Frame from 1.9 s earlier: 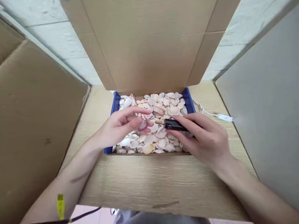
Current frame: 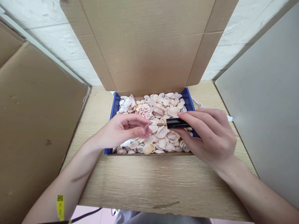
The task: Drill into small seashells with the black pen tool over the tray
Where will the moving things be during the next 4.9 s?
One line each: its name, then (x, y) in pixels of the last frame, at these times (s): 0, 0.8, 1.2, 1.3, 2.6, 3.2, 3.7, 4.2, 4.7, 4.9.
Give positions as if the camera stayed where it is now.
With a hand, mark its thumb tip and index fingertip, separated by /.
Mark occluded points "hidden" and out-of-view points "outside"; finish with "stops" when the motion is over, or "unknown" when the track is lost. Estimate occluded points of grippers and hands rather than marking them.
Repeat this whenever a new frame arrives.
black pen drill: (178, 123) (178, 124) (178, 125) (178, 124) (176, 127) (173, 133) (173, 132) (172, 134) stops
left hand: (148, 131)/(151, 125) (150, 129)/(151, 122) (149, 139)/(153, 129) (149, 138)/(152, 127) (150, 140)/(153, 130) (148, 142)/(156, 130) (150, 143)/(154, 127) (151, 141)/(152, 131) (152, 139)/(155, 130) (153, 138)/(156, 128)
right hand: (177, 125)/(175, 117) (174, 126)/(175, 120) (180, 126)/(178, 122) (178, 126)/(177, 120) (175, 127)/(177, 122) (167, 136)/(172, 127) (168, 135)/(172, 126) (167, 137)/(168, 126) stops

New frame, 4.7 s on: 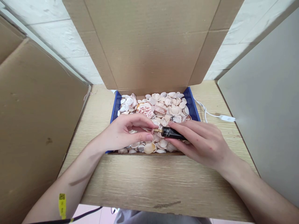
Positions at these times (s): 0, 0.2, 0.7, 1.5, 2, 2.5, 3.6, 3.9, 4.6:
black pen drill: (174, 134) (174, 134) (173, 134) (176, 130) (177, 130) (177, 128) (179, 123) (182, 120) (181, 120)
purple scallop shell: (152, 131) (152, 131) (152, 132) (147, 125) (145, 125) (143, 124) (146, 122) (147, 124) (148, 121)
left hand: (154, 139)/(157, 129) (155, 138)/(158, 127) (154, 138)/(156, 130) (149, 128)/(149, 123) (145, 121)/(151, 120) (144, 116)/(150, 116) (148, 124)/(150, 117) (150, 126)/(153, 121) (150, 125)/(154, 116)
right hand: (169, 138)/(169, 126) (169, 138)/(169, 126) (169, 138)/(168, 128) (172, 133)/(173, 123) (173, 132)/(174, 122) (172, 130)/(175, 121) (175, 125)/(175, 116) (181, 123)/(178, 113) (177, 123)/(176, 111)

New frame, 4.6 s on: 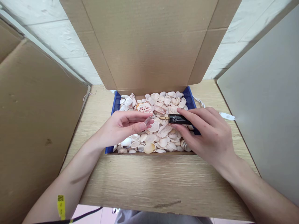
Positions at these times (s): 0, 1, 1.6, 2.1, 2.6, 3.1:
black pen drill: (180, 119) (179, 121) (179, 120) (179, 121) (176, 123) (174, 126)
purple scallop shell: (147, 121) (147, 121) (147, 121) (148, 122) (148, 122) (148, 127)
left hand: (149, 124)/(153, 116) (149, 125)/(153, 117) (150, 127)/(152, 117) (149, 129)/(152, 118) (151, 128)/(153, 118) (150, 137)/(154, 125)
right hand: (176, 123)/(175, 111) (174, 125)/(176, 114) (180, 121)/(179, 117) (177, 124)/(177, 115) (174, 127)/(173, 118) (172, 130)/(174, 120)

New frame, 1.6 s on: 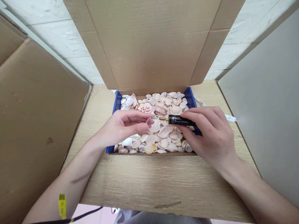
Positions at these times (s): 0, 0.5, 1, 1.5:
black pen drill: (180, 121) (180, 122) (177, 124) (175, 127)
purple scallop shell: (149, 121) (149, 122) (149, 122) (149, 128)
left hand: (151, 127)/(153, 117) (150, 129)/(153, 118) (152, 128)/(154, 118) (151, 138)/(155, 125)
right hand: (181, 122)/(181, 118) (178, 125)/(178, 115) (175, 127)/(174, 118) (173, 130)/(175, 120)

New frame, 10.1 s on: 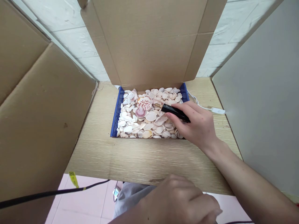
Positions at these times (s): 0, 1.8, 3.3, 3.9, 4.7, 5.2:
small white shell: hidden hidden (143, 97) (145, 104) (143, 104) (145, 106)
left hand: (215, 207)/(208, 213) (98, 70)/(113, 76) (148, 96)/(147, 96) (145, 103)/(148, 100) (145, 105)/(145, 101) (146, 107)/(150, 102)

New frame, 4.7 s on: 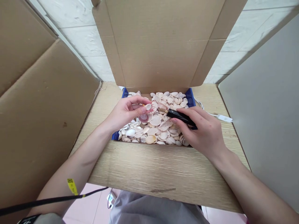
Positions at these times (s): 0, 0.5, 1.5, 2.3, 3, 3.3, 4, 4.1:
small white shell: (149, 107) (150, 109) (152, 115) (151, 117) (151, 113) stops
left hand: (150, 108)/(151, 105) (152, 111)/(156, 106) (154, 117)/(155, 112) (155, 120)/(158, 114) (154, 117)/(157, 109) stops

